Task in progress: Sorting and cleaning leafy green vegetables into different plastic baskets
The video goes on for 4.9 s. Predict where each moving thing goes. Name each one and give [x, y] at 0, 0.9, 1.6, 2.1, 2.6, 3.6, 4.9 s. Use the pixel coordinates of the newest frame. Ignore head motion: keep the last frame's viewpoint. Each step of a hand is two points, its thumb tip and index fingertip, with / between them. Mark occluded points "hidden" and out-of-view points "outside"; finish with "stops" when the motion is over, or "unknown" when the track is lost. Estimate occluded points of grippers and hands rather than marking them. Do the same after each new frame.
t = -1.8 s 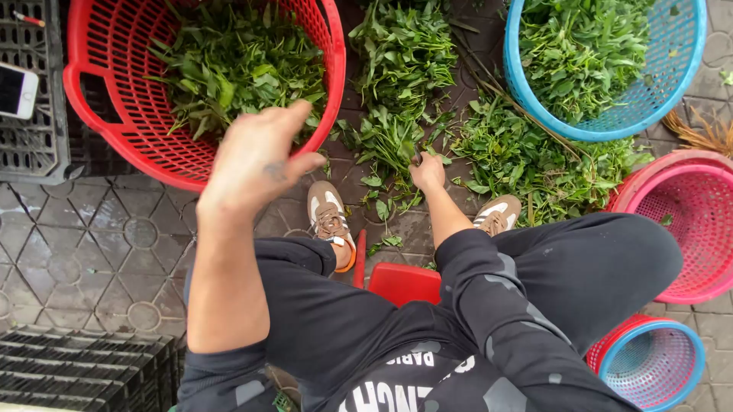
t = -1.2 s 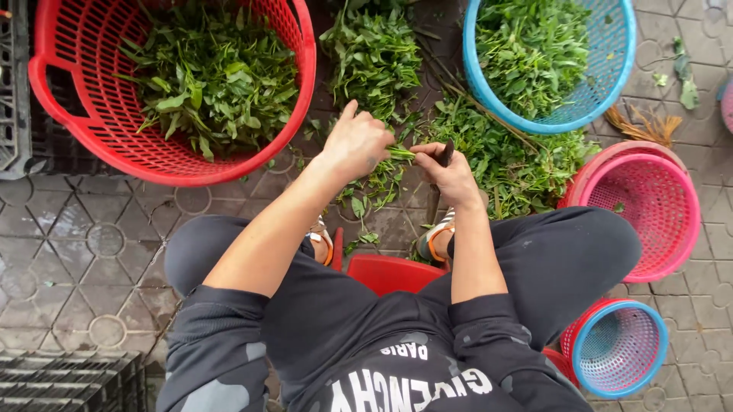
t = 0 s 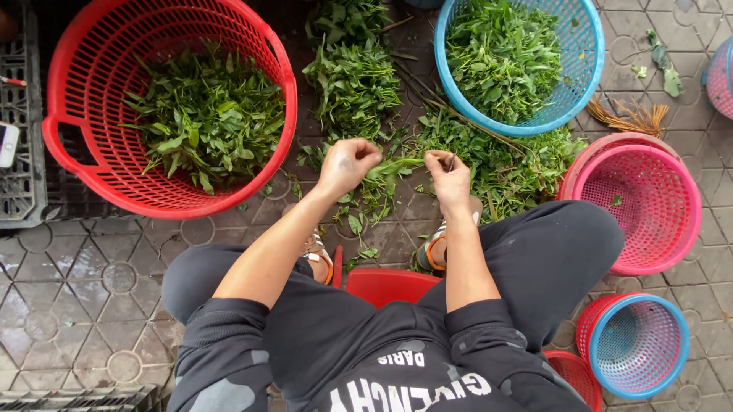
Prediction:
knife with dark handle: [448, 167] [382, 209] [387, 205] [409, 193] [444, 169] [395, 211] [413, 227]
sprig of leafy greens: [395, 167] [341, 138] hidden hidden hidden hidden hidden
sprig of leafy greens: hidden hidden [348, 163] [369, 171] [371, 166] hidden hidden
left hand: [383, 159]/[380, 156] [351, 122]/[349, 117] [255, 108]/[231, 76] [368, 180]/[370, 158] [336, 138]/[333, 135] [256, 118]/[220, 78] [360, 175]/[355, 179]
right hand: [427, 154]/[430, 150] [360, 174]/[350, 181] [372, 170]/[372, 170] [388, 166]/[384, 162] [421, 153]/[417, 152] [378, 159]/[384, 152] [389, 170]/[393, 145]

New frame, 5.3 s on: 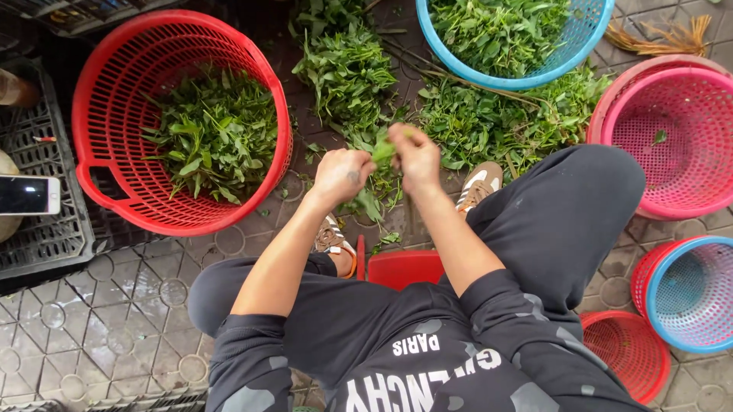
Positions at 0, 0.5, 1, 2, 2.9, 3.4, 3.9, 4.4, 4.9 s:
knife with dark handle: [411, 181] [408, 160] [432, 183] [395, 175] [394, 159] [420, 187] [406, 204] [423, 190] [420, 222]
sprig of leafy greens: [379, 154] [199, 135] hidden hidden hidden hidden hidden hidden hidden
sprig of leafy greens: hidden hidden hidden hidden [372, 154] [371, 152] [363, 158] [214, 120] hidden
left hand: [375, 166]/[364, 172] [172, 135]/[139, 114] [151, 106]/[135, 92] [364, 152]/[364, 149] [243, 125]/[218, 105] [360, 159]/[357, 138] [353, 166]/[345, 166] [239, 138]/[187, 103] [303, 158]/[282, 137]
right hand: [391, 128]/[393, 128] [392, 163]/[394, 164] [401, 170]/[393, 156] [393, 137]/[371, 149] [383, 161]/[392, 157] [385, 158]/[387, 151] [383, 152]/[375, 144] [426, 131]/[421, 142] [406, 191]/[414, 193]

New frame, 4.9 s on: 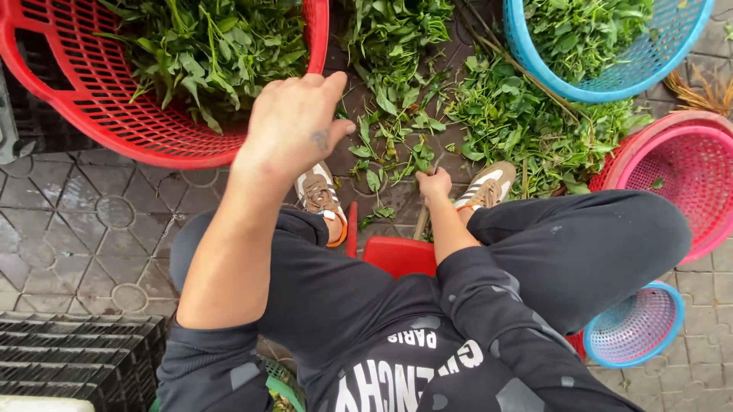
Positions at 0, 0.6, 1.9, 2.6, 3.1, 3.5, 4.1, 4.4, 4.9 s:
knife with dark handle: [425, 209] [447, 175] hidden [446, 112] [421, 182] [409, 147] [459, 158] [447, 170] [432, 181]
sprig of leafy greens: [415, 162] [435, 124] hidden hidden hidden hidden hidden hidden hidden
large handful of leafy greens: [395, 40] [395, 40] outside [399, 84] [399, 84] hidden hidden hidden hidden
sprig of leafy greens: hidden hidden hidden hidden hidden [384, 124] [419, 135] [411, 133] [407, 129]
left hand: [352, 130]/[334, 94] [427, 116]/[426, 115] [340, 135]/[332, 79] [356, 132]/[350, 78] [346, 141]/[339, 89] [351, 144]/[347, 88] [415, 146]/[416, 124] [410, 137]/[407, 141] [413, 136]/[410, 134]
right hand: [419, 172]/[428, 177] [452, 125]/[441, 132] [425, 8]/outside [429, 110]/[432, 92] [415, 144]/[412, 144] [396, 142]/[402, 140] [433, 142]/[437, 133] [472, 124]/[433, 116] [429, 134]/[422, 114]

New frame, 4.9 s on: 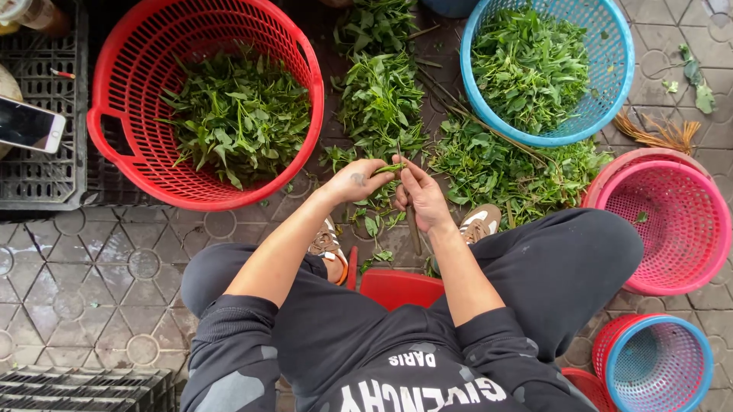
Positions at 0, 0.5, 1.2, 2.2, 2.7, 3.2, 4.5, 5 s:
knife with dark handle: [411, 212] [430, 194] [421, 195] [420, 217] [408, 200] [433, 199] [418, 200] [399, 190]
sprig of leafy greens: [386, 171] [362, 151] hidden hidden hidden hidden hidden hidden
sprig of leafy greens: hidden hidden [379, 176] [384, 165] [349, 154] [373, 177] [356, 156] [339, 152]
left hand: [391, 175]/[390, 175] [339, 156]/[342, 155] [359, 159]/[357, 154] [398, 161]/[402, 173] [359, 136]/[368, 140] [396, 179]/[393, 168] [368, 132]/[366, 135] [344, 115]/[350, 125]
right hand: [403, 172]/[397, 159] [456, 141]/[450, 149] [403, 175]/[404, 173] [437, 154]/[421, 168] [393, 170]/[390, 172] [419, 159]/[409, 164] [389, 173]/[391, 166] [375, 167]/[373, 153]

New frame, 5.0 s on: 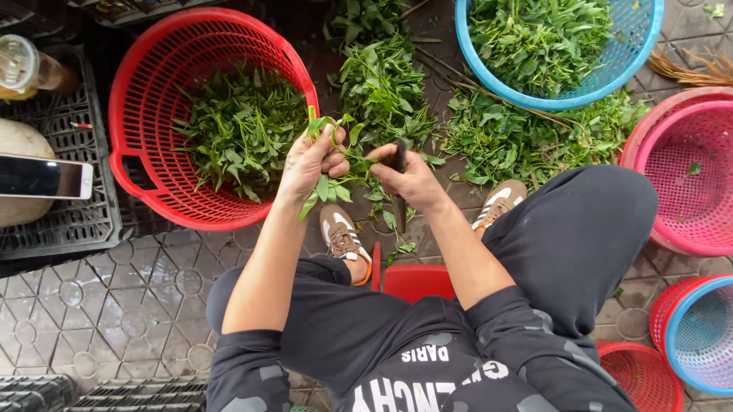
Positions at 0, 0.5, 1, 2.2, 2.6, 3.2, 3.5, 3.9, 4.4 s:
knife with dark handle: [400, 189] [459, 184] [405, 171] [417, 209] [439, 195] [413, 172] [433, 196] [451, 173] [409, 168]
sprig of leafy greens: [332, 160] [212, 132] [207, 134] hidden hidden hidden hidden hidden hidden
left hand: [330, 123]/[338, 132] [218, 112]/[203, 104] [279, 162]/[261, 122] [376, 169]/[376, 166] [387, 178]/[386, 170] [276, 157]/[241, 125] [320, 153]/[302, 122] [365, 185]/[365, 151] [335, 178]/[322, 138]
right hand: [372, 169]/[368, 156] [448, 147]/[465, 133] [401, 173]/[405, 170] [406, 161]/[399, 152] [481, 142]/[464, 155] [401, 176]/[414, 163] [405, 169]/[406, 170] [432, 183]/[446, 168] [398, 175]/[402, 171]

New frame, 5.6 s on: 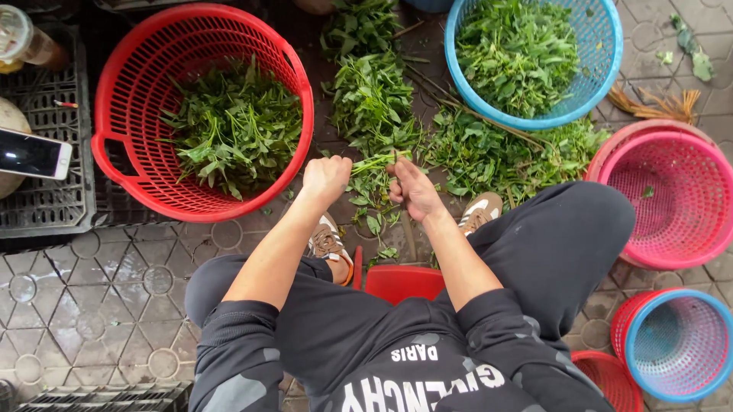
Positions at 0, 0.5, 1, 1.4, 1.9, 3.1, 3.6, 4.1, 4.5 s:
knife with dark handle: [405, 212] [417, 206] [404, 213] [428, 193] [428, 144] [417, 187] [405, 211] [424, 186] [444, 184]
sprig of leafy greens: [372, 166] [385, 180] [383, 160] [276, 106] hidden hidden hidden hidden hidden
sprig of leafy greens: hidden hidden hidden hidden hidden [387, 166] [380, 185] [387, 176] [405, 150]
left hand: [342, 170]/[341, 171] [363, 186]/[362, 189] [368, 178]/[368, 169] [288, 143]/[267, 124] [306, 181]/[297, 139] [386, 174]/[381, 170] [383, 180]/[378, 181] [383, 172]/[381, 182] [361, 170]/[352, 157]
right hand: [397, 163]/[394, 159] [437, 146]/[434, 156] [404, 151]/[400, 160] [460, 154]/[449, 168] [421, 123]/[419, 120] [400, 158]/[401, 154] [395, 153]/[393, 154] [405, 156]/[401, 153] [439, 143]/[438, 144]

